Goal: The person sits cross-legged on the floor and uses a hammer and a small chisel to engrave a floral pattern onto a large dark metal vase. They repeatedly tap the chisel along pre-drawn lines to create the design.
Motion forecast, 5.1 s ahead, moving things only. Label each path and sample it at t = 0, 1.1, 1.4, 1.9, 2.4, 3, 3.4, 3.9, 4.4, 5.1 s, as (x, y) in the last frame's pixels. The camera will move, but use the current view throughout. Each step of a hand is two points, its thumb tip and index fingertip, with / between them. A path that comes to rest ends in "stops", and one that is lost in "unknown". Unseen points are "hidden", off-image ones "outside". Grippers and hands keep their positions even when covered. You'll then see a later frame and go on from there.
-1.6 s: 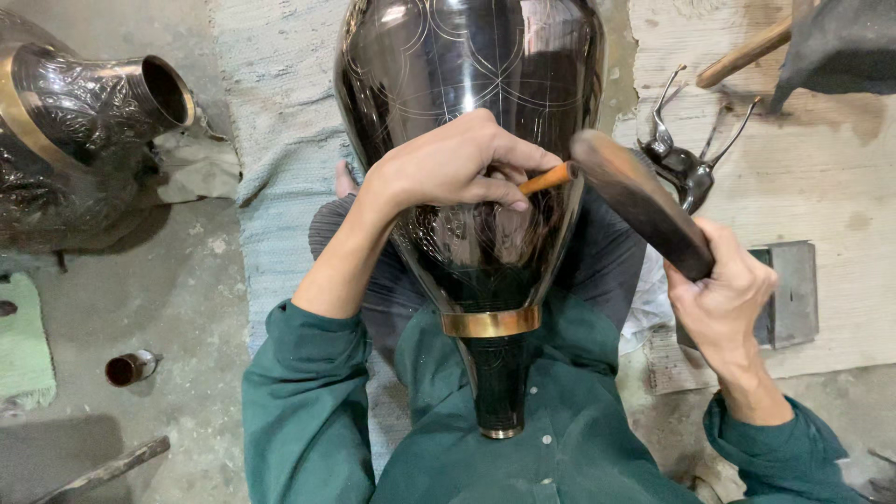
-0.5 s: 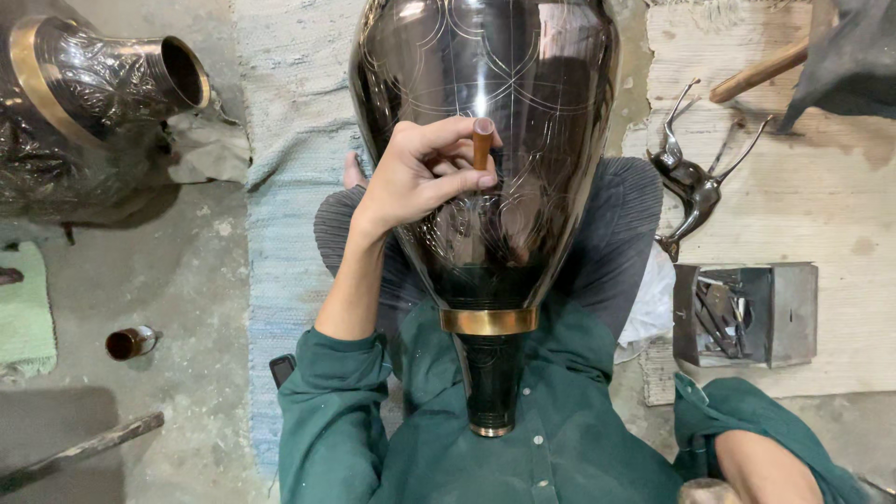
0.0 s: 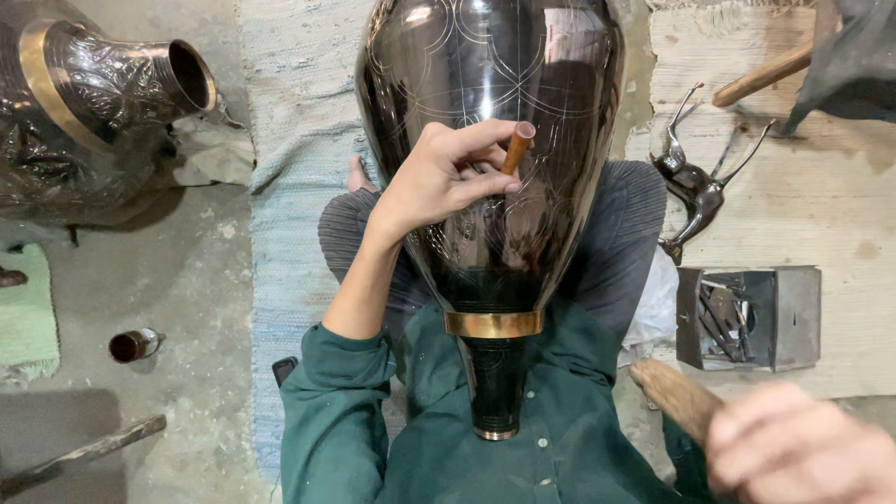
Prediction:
small orange-handled chisel: (515, 151) (495, 150) (462, 159) (452, 161) (480, 150) (540, 150) (558, 166) (548, 162) (558, 188) (537, 161)
flat wooden mallet stick: (689, 406) (620, 115) (563, 94) (572, 83) (559, 70) (733, 136) (676, 183) (666, 185) (686, 211) (701, 121)
left hand: (514, 183)/(528, 126) (499, 177)/(500, 123) (484, 178)/(463, 136) (481, 172)/(450, 146) (496, 174)/(478, 124) (535, 185)/(560, 123) (545, 196)/(580, 142) (538, 195)/(568, 138) (537, 212)/(579, 171) (533, 191)/(553, 137)
right hand: (773, 490)/(796, 477) (705, 159)/(696, 112) (676, 88)/(650, 49) (706, 86)/(673, 51) (690, 104)/(676, 66) (692, 215)/(721, 205) (680, 227)/(710, 208) (684, 240)/(704, 214) (682, 237)/(709, 225) (694, 200)/(721, 161)

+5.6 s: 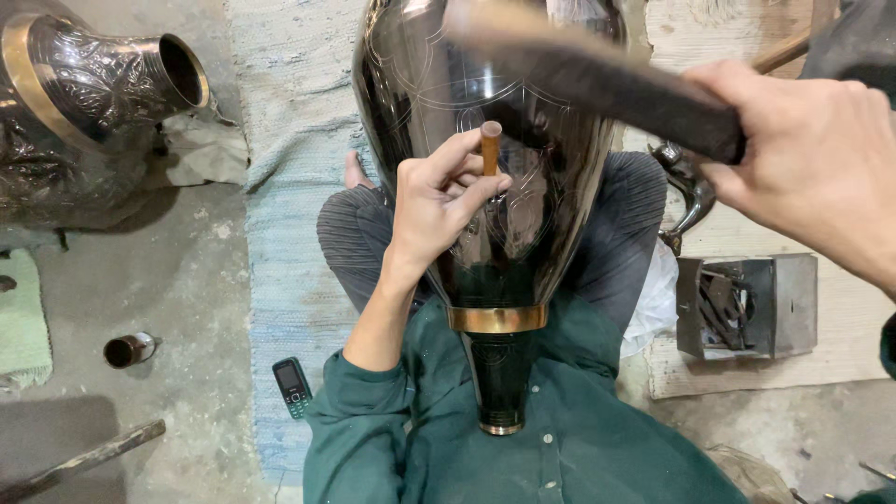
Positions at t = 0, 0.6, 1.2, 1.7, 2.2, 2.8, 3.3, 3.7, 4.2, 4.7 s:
small orange-handled chisel: (490, 153) (491, 154) (500, 150) (516, 153) (543, 166) (557, 194) (557, 202) (504, 151) (504, 157) (516, 163)
flat wooden mallet stick: (602, 78) (617, 90) (641, 124) (647, 128) (663, 173) (754, 203) (726, 224) (665, 172) (716, 86) (665, 125)
left hand: (502, 179)/(491, 128) (502, 182)/(492, 132) (507, 179)/(505, 125) (519, 183)/(523, 129) (534, 197)/(556, 152) (537, 220)/(572, 183) (534, 222)/(570, 190) (511, 183)/(509, 127) (510, 183)/(506, 129) (514, 191)/(518, 135)
right hand: (691, 144)/(690, 84) (708, 139)/(695, 93) (726, 175)/(715, 127) (713, 165)/(724, 121) (718, 217)/(723, 185) (685, 238)/(711, 234) (679, 242)/(720, 220) (667, 243)/(696, 192) (708, 166)/(734, 80) (706, 196)/(712, 125)

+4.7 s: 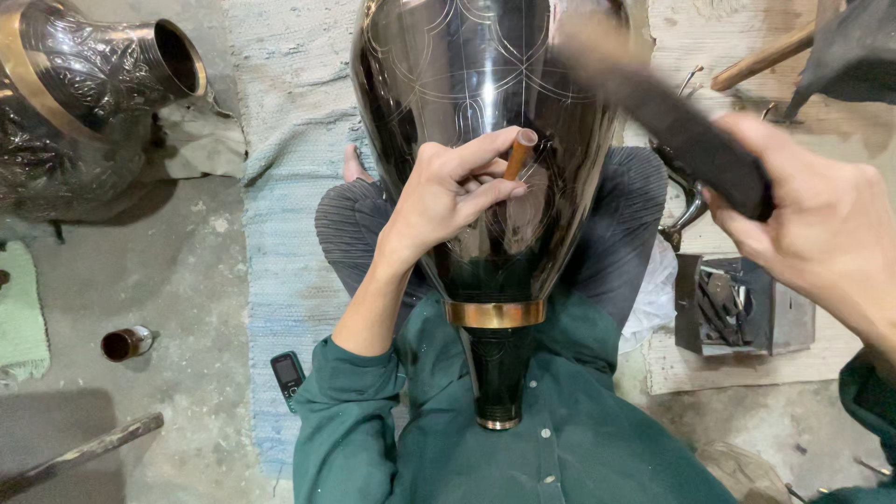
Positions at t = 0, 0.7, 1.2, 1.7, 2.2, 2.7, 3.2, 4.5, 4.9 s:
small orange-handled chisel: (518, 158) (550, 185) (542, 168) (552, 181) (509, 159) (449, 181) (438, 176) (516, 151) (517, 158)
flat wooden mallet stick: (669, 120) (741, 177) (643, 201) (726, 183) (639, 130) (544, 117) (544, 93) (700, 111) (644, 166)
left hand: (516, 186)/(521, 130) (531, 208)/(565, 166) (531, 198)/(560, 141) (532, 206)/(567, 162) (511, 188)/(518, 132) (478, 187)/(452, 177) (473, 183)/(432, 155) (519, 183)/(524, 124) (520, 190)/(527, 134)
right hand: (709, 193)/(717, 121) (694, 236)/(727, 198) (678, 249)/(688, 204) (693, 218)/(749, 180) (704, 192)/(703, 131) (679, 91)/(600, 40) (669, 71)/(608, 38) (721, 179)/(749, 114) (725, 220)/(713, 158)

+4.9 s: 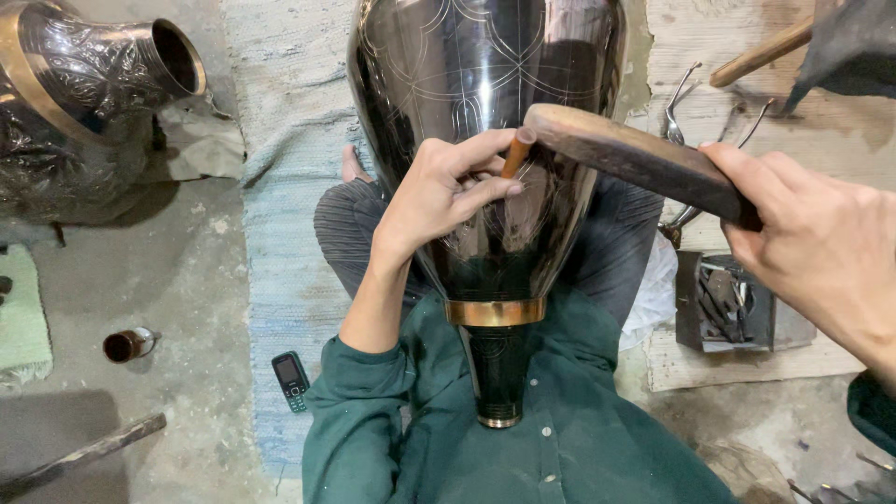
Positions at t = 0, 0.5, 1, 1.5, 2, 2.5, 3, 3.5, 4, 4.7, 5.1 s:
small orange-handled chisel: (515, 155) (526, 168) (514, 170) (464, 179) (468, 178) (477, 168) (501, 167) (541, 186) (528, 165) (484, 177) (488, 174)
flat wooden mallet stick: (644, 162) (690, 132) (632, 160) (559, 123) (568, 103) (602, 121) (620, 139) (653, 201) (653, 202) (613, 114) (615, 118)
left hand: (519, 188)/(525, 131) (522, 197)/(535, 150) (515, 192)/(521, 140) (492, 191)/(470, 171) (493, 196)/(476, 162) (496, 189)/(481, 147) (511, 195)/(502, 147) (533, 213)/(556, 172) (530, 194)/(547, 149) (501, 195)/(484, 158) (505, 198)/(489, 160)
right hand: (726, 217)/(713, 154) (713, 206)/(740, 147) (722, 205)/(705, 141) (714, 117)/(642, 60) (705, 137)/(647, 65) (708, 169)/(680, 91) (719, 183)/(698, 118) (720, 245)/(721, 190) (714, 246)/(710, 195) (711, 163)/(693, 87) (704, 152)/(687, 86)

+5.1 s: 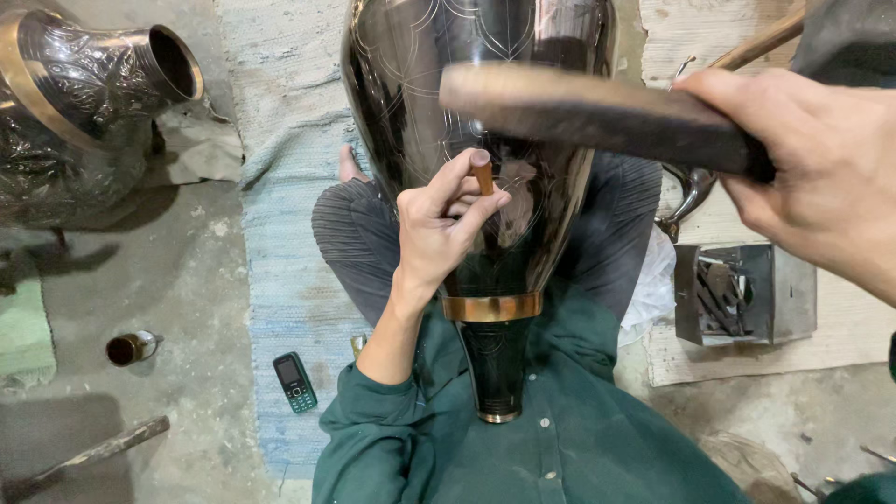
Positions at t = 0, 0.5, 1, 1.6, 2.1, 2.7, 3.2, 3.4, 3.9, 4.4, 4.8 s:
small orange-handled chisel: (483, 174) (531, 186) (548, 198) (551, 194) (552, 202) (492, 179) (461, 184) (469, 174) (476, 179) (480, 186) (492, 189)
flat wooden mallet stick: (606, 116) (702, 169) (680, 223) (636, 224) (667, 219) (598, 148) (559, 141) (582, 124) (581, 139) (602, 132) (606, 131)
left hand: (501, 197)/(484, 160) (521, 215)/(541, 162) (531, 219)/(567, 177) (535, 217)/(570, 175) (537, 217)/(572, 180) (504, 197)/(494, 166) (489, 196)/(468, 170) (491, 192)/(474, 159) (494, 194)/(477, 163) (500, 203)/(481, 166) (508, 209)/(493, 176)
right hand: (696, 148)/(677, 82) (719, 218)/(746, 166) (676, 251)/(721, 216) (652, 265)/(674, 227) (667, 245)/(706, 217) (745, 194)/(686, 120) (695, 157)/(637, 98) (710, 167)/(655, 83) (731, 170)/(657, 98) (723, 171)/(672, 101) (706, 158)/(679, 93)

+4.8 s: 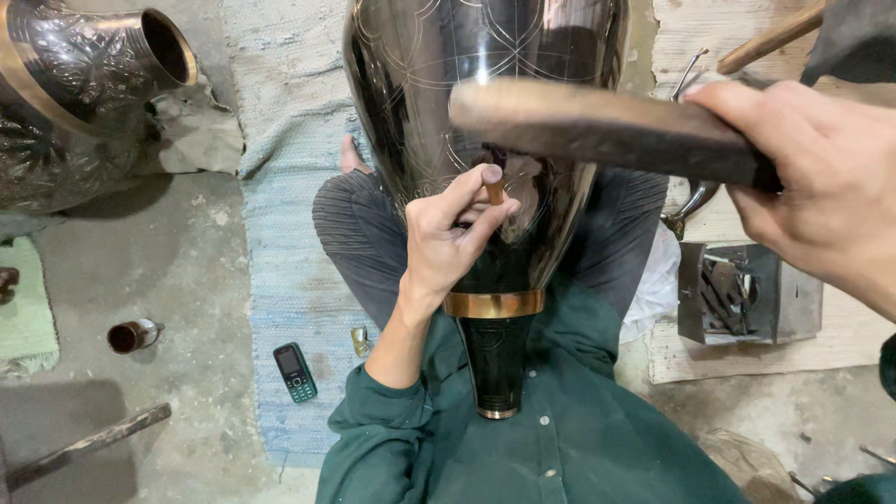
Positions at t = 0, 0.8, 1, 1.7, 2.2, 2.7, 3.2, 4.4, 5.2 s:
small orange-handled chisel: (494, 186) (561, 209) (558, 196) (549, 196) (489, 185) (461, 191) (478, 183) (488, 202) (491, 201)
flat wooden mallet stick: (613, 129) (666, 232) (639, 223) (644, 206) (593, 141) (563, 148) (568, 122) (565, 163) (557, 157)
left hand: (510, 207)/(496, 173) (542, 224)/(575, 191) (541, 217)/(572, 179) (540, 214)/(564, 177) (502, 205)/(492, 166) (492, 200)/(476, 185) (499, 199)/(486, 170) (505, 209)/(491, 194) (508, 211)/(493, 183)
right hand: (716, 158)/(691, 90) (691, 257)/(708, 225) (674, 278)/(679, 231) (701, 238)/(698, 200) (717, 175)/(672, 106) (715, 159)/(637, 103) (707, 164)/(658, 87) (720, 149)/(645, 113) (715, 166)/(656, 119)

